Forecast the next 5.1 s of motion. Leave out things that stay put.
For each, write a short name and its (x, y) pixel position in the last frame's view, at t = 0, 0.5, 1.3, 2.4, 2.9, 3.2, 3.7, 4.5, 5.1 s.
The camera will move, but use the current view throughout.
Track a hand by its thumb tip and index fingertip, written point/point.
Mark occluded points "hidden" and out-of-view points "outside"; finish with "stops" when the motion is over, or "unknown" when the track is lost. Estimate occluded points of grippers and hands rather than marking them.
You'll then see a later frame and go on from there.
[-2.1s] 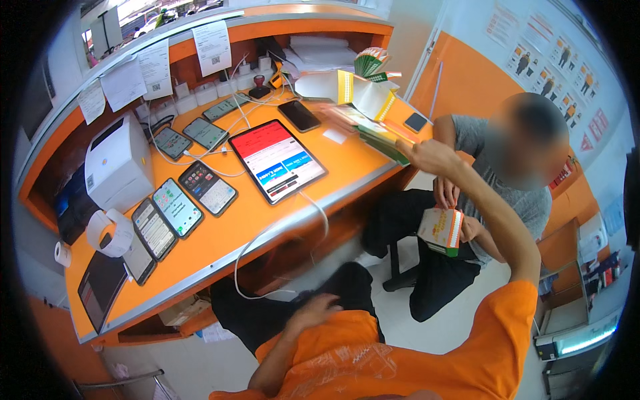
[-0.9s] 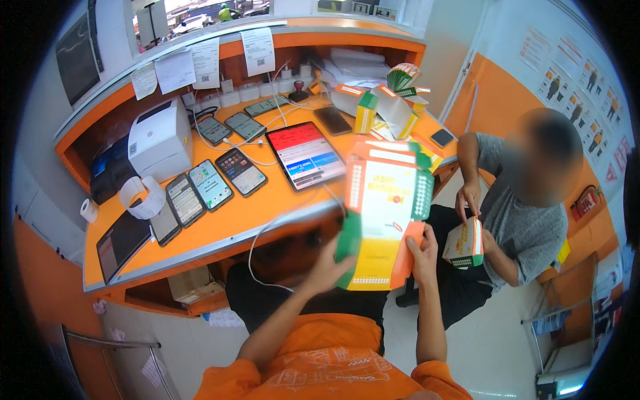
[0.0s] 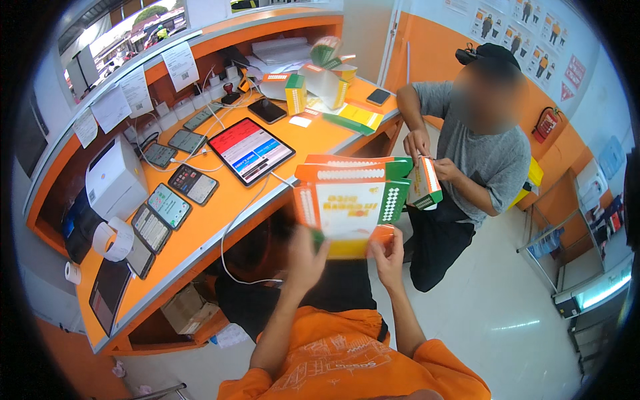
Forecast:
stack of flat printed food box blanks: (350, 208) (340, 216) (330, 212) (336, 212) (333, 200) (334, 203) (336, 208) (340, 200) (330, 203)
left hand: (326, 240)/(317, 226) (319, 243)/(309, 226) (310, 233)/(298, 214) (314, 228)/(297, 211) (320, 227)/(300, 210) (320, 226)/(302, 211) (314, 223)/(273, 198) (333, 195)/(316, 167) (347, 200)/(346, 184)
right hand: (374, 242)/(381, 227) (363, 242)/(367, 235) (351, 234)/(357, 222) (343, 227)/(353, 216) (340, 225)/(351, 214) (341, 224)/(352, 213) (344, 223)/(351, 216) (352, 223)/(360, 215) (346, 226)/(353, 219)

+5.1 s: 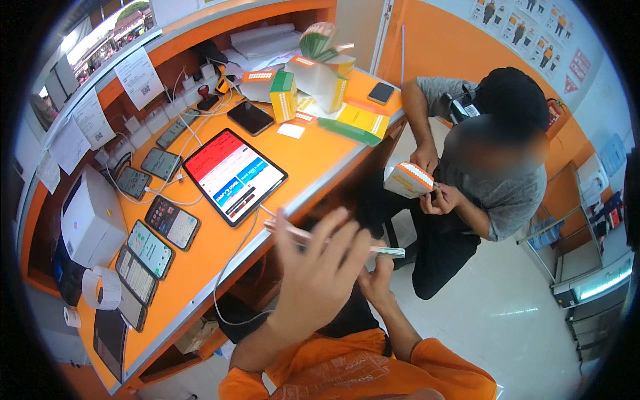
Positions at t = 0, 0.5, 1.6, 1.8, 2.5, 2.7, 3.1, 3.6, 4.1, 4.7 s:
stack of flat printed food box blanks: (335, 243) (352, 267) (347, 280) (356, 259) (354, 255) (353, 245) (354, 239) (349, 254) (337, 251) (348, 287)
left hand: (359, 254)/(358, 238) (340, 272)/(346, 261) (297, 301)/(304, 284) (278, 274)/(281, 240) (310, 267)/(306, 259) (313, 262)/(307, 254) (317, 257)/(299, 250) (334, 258)/(332, 245) (299, 265)/(294, 258) (307, 275)/(305, 274)
right hand: (351, 257)/(360, 251) (353, 263)/(359, 254) (401, 273)/(393, 263) (413, 262)/(409, 249) (395, 264)/(395, 256) (397, 258)/(399, 249) (391, 260)/(392, 247) (354, 285)/(351, 273) (384, 274)/(385, 255) (389, 302)/(389, 282)

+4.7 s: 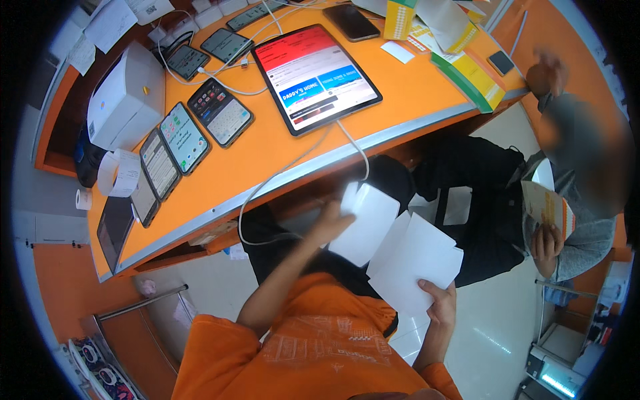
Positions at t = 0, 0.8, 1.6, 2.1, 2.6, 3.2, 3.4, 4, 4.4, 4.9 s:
stack of flat printed food box blanks: (388, 245) (394, 252) (387, 256) (394, 255) (385, 251) (371, 250) (372, 252) (361, 260) (354, 260) (383, 251)
left hand: (351, 213)/(350, 210) (357, 219)/(351, 201) (359, 228)/(341, 205) (357, 225)/(356, 211) (346, 240)/(347, 220) (337, 271)/(339, 247) (343, 276)/(346, 253) (352, 283)/(356, 263) (341, 280)/(348, 261) (339, 243)/(340, 227)
right hand: (420, 283)/(429, 261) (428, 282)/(433, 265) (411, 286)/(410, 277) (423, 288)/(419, 279) (423, 275)/(420, 267) (419, 249)/(424, 241) (418, 247)/(423, 239) (364, 269)/(381, 255) (375, 271)/(391, 253) (423, 263)/(429, 250)

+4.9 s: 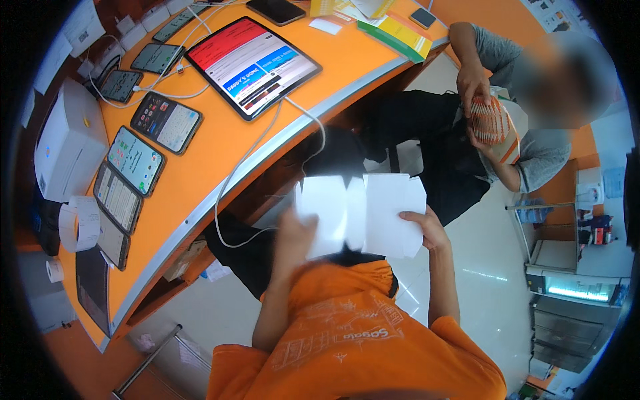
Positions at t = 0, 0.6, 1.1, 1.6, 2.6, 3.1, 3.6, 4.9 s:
stack of flat printed food box blanks: (358, 215) (352, 213) (357, 225) (337, 228) (321, 236) (319, 234) (333, 228) (344, 213)
left hand: (314, 221)/(309, 206) (345, 207)/(336, 171) (351, 207)/(346, 204) (333, 209)/(331, 205) (318, 210)/(317, 206) (320, 211)/(320, 206) (329, 209)/(329, 203) (327, 185)/(323, 163)
right hand: (400, 213)/(399, 202) (398, 210)/(391, 196) (395, 203)/(381, 188) (372, 201)/(367, 187) (329, 215)/(345, 188) (341, 201)/(350, 183) (370, 188)/(369, 175) (367, 191)/(366, 181)

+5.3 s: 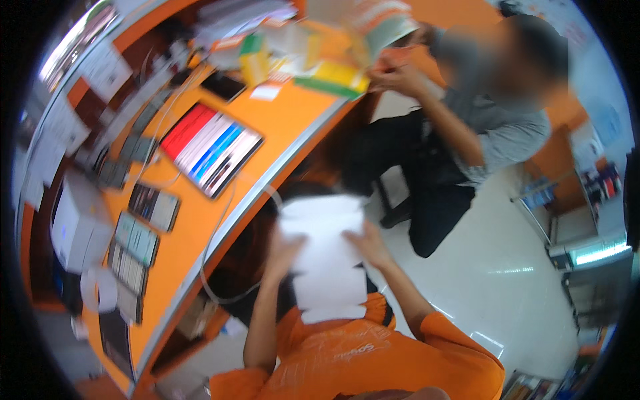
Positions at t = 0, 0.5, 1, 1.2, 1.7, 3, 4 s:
left hand: (304, 237)/(297, 218) (310, 237)/(301, 227) (295, 226)/(295, 228) (300, 235)/(298, 233) (304, 239)/(297, 238) (300, 242)/(294, 236) (323, 251)/(324, 244)

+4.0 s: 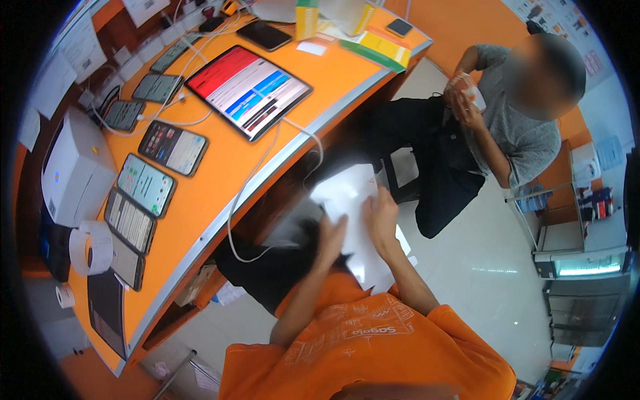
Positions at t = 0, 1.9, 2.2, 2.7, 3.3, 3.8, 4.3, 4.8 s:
left hand: (344, 216)/(344, 209) (344, 226)/(334, 213) (347, 224)/(340, 212) (347, 220)/(345, 208) (339, 201)/(340, 193) (337, 173)/(334, 167) (333, 180)/(325, 171) (333, 173)/(328, 167)
right hand: (372, 198)/(374, 185) (367, 196)/(372, 185) (372, 202)/(376, 188) (350, 216)/(365, 196) (382, 191)/(377, 185) (383, 187)/(384, 181) (380, 187)/(383, 183) (376, 190)/(379, 184)

